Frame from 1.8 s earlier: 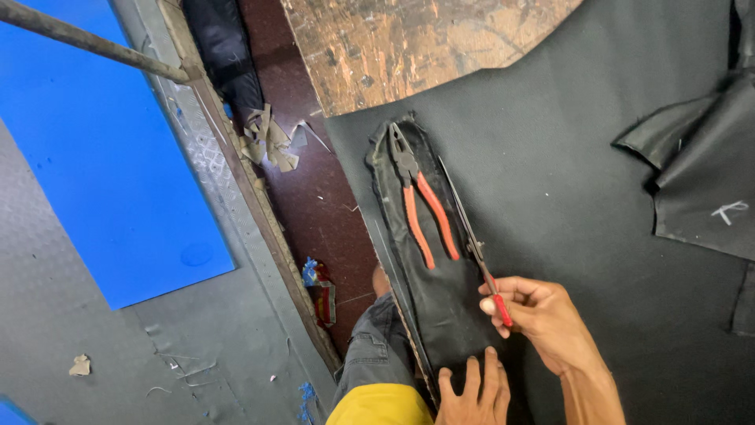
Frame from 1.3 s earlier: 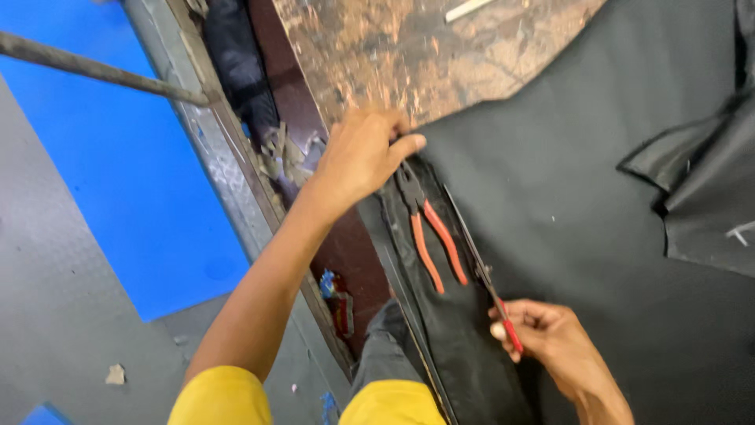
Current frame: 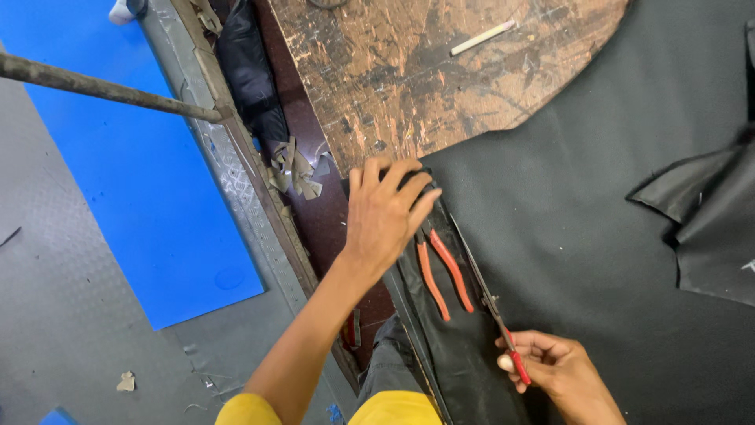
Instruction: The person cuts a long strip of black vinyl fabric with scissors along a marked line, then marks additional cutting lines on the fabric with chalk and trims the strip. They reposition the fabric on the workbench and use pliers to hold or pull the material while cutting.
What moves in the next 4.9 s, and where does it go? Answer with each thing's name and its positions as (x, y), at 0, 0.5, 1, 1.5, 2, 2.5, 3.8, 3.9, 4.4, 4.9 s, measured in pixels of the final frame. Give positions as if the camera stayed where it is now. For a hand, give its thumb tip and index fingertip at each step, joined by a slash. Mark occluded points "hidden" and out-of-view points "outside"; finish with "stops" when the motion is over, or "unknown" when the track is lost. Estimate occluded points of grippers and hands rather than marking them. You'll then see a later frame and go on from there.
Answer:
large red-handled scissors: (490, 301) (489, 300) (485, 294) (480, 283) (474, 268) (470, 251) (541, 376) (549, 406) outside outside
left hand: (435, 198)/(425, 180) (437, 208)/(425, 178) (437, 207)/(425, 177) (437, 209)/(423, 177) (437, 209)/(423, 176) (437, 207)/(423, 176) (373, 190)/(367, 174) (378, 199)/(370, 186) (395, 200)/(379, 183) (391, 200)/(376, 194)
right hand: (504, 360)/(500, 344) (502, 357)/(501, 343) (500, 351)/(499, 339) (494, 342)/(493, 328) (485, 325)/(483, 315) (481, 306)/(477, 298) outside/(517, 412) outside outside outside

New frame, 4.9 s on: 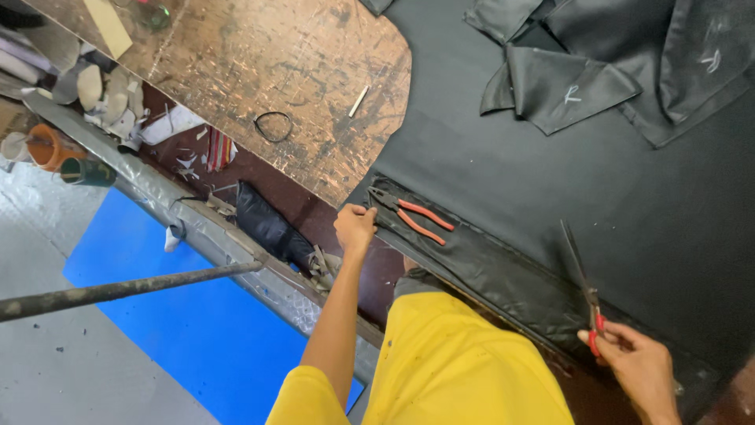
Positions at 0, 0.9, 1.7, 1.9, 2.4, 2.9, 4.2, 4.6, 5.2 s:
large red-handled scissors: (590, 294) (542, 289) (550, 203) (545, 198) (548, 204) stops
white chalk stick: (359, 100) (359, 100) (359, 100) (359, 100) (361, 102) (561, 295) hidden (520, 223) (382, 193)
left hand: (374, 208)/(365, 212) (394, 244)/(405, 235) (383, 249)/(400, 239) (382, 251)/(394, 240) (365, 123)/(356, 120) (534, 288)/(542, 281) (372, 208)/(364, 207) (372, 200)/(362, 200) (370, 193)/(367, 187)
right hand: (589, 336)/(595, 328) (530, 328)/(546, 324) (545, 241)/(560, 234) (539, 244)/(551, 237) (530, 268)/(542, 260) (569, 305)/(562, 290) unknown

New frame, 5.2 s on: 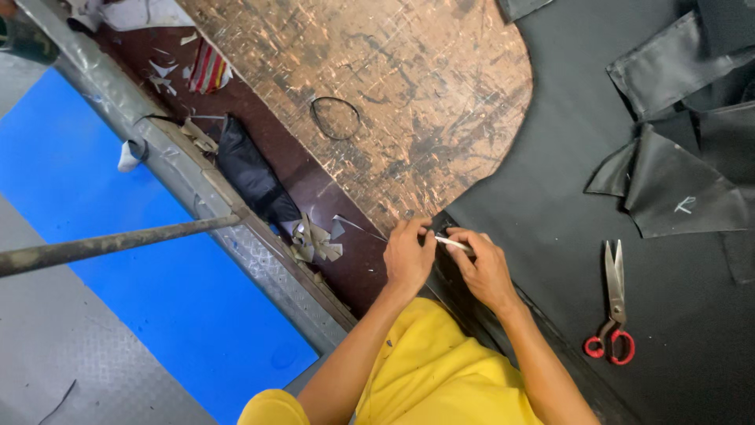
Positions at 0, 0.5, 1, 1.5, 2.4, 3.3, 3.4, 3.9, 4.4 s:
white chalk stick: (449, 242) (458, 250) (462, 237) (463, 225) (440, 233) (455, 219) (449, 223) (451, 235) (440, 235)
left hand: (431, 234)/(429, 225) (447, 224)/(445, 218) (436, 244)/(433, 231) (447, 257)/(446, 228) (449, 269)/(448, 244) (448, 273)/(447, 232) (450, 272)/(448, 230) (435, 257)/(425, 235) (433, 250)/(416, 239)
right hand: (451, 247)/(454, 237) (455, 252)/(458, 244) (461, 237)/(459, 234) (465, 228)/(465, 217) (446, 236)/(446, 229) (459, 229)/(457, 223) (458, 227)/(459, 222) (458, 247)/(459, 235) (444, 239)/(447, 233)

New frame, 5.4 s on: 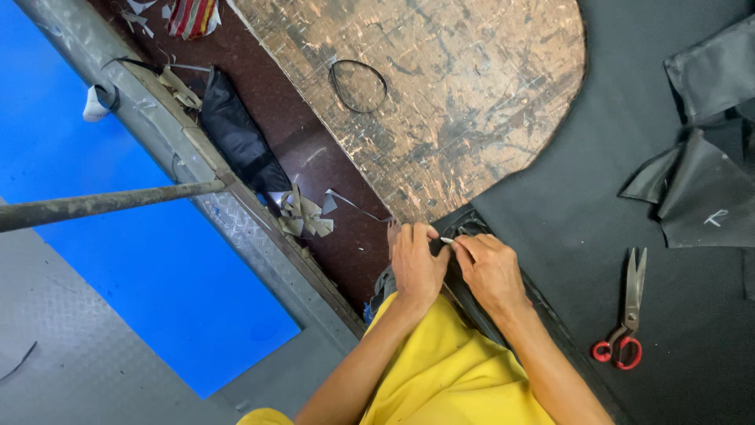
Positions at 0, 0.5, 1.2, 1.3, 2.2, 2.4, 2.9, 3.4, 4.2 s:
white chalk stick: (449, 241) (452, 243) (474, 239) (480, 249) (449, 250) (449, 254) (451, 254) (465, 270) (456, 274)
left hand: (449, 246)/(433, 233) (449, 251)/(431, 235) (450, 254)/(447, 245) (450, 253)/(454, 250) (445, 241)/(455, 236) (443, 242)/(454, 236) (444, 241)/(454, 237) (445, 254)/(449, 262) (450, 248)/(457, 264)
right hand: (459, 244)/(460, 239) (459, 242)/(462, 236) (481, 241)/(482, 239) (488, 250)/(488, 245) (455, 255)/(458, 248) (456, 257)/(458, 251) (460, 261)/(461, 255) (475, 276)/(475, 265) (467, 281)/(465, 272)

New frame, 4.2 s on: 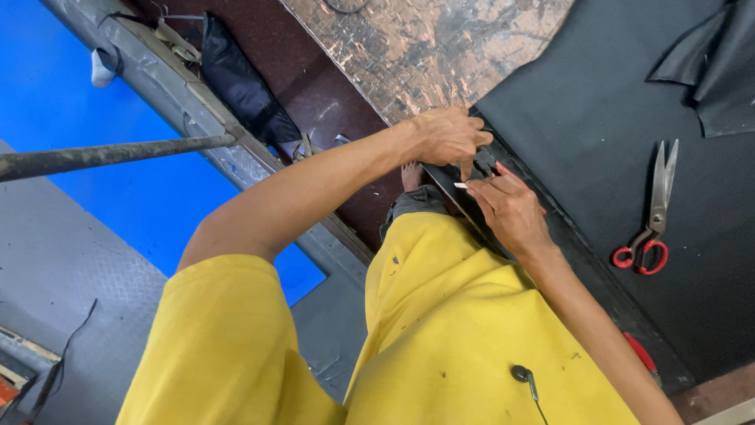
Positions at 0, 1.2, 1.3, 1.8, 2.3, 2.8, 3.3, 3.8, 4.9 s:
white chalk stick: (462, 185) (494, 199) (495, 202) (463, 188) (485, 202) (564, 268) (552, 279) (505, 274) (476, 213)
left hand: (457, 163)/(465, 180) (462, 177)/(463, 188) (462, 180)/(463, 188) (456, 179)/(463, 186) (466, 184)/(465, 191) (465, 195)/(460, 196) (476, 201)/(473, 207) (487, 213)/(488, 223) (474, 208)/(484, 227)
right hand: (474, 191)/(471, 182) (504, 205)/(506, 197) (503, 208)/(507, 200) (471, 197)/(471, 189) (496, 211)/(498, 202) (566, 271)/(569, 264) (552, 284)/(555, 277) (502, 272)/(508, 271) (471, 213)/(479, 209)

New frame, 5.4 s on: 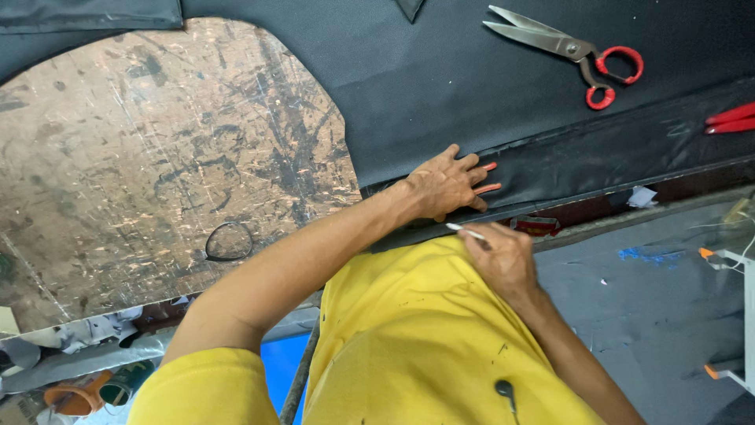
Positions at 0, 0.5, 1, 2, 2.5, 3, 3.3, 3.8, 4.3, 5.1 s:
white chalk stick: (467, 231) (482, 228) (583, 226) (542, 207) (572, 202) (602, 211) (600, 219) (596, 228) (599, 227) (619, 225)
left hand: (450, 217)/(483, 210) (446, 213)/(479, 209) (485, 219)/(493, 209) (503, 209)/(513, 191) (510, 203)/(520, 184) (527, 207)/(532, 193) (521, 212)/(526, 204) (525, 210)/(543, 196) (535, 192)/(555, 196) (494, 209)/(554, 198)
right hand: (461, 238)/(461, 228) (482, 227)/(482, 219) (587, 222)/(581, 222) (534, 201)/(532, 186) (558, 192)/(562, 177) (597, 195)/(593, 175) (595, 206)/(589, 188) (595, 219)/(584, 190) (604, 225)/(586, 189) (612, 211)/(601, 189)

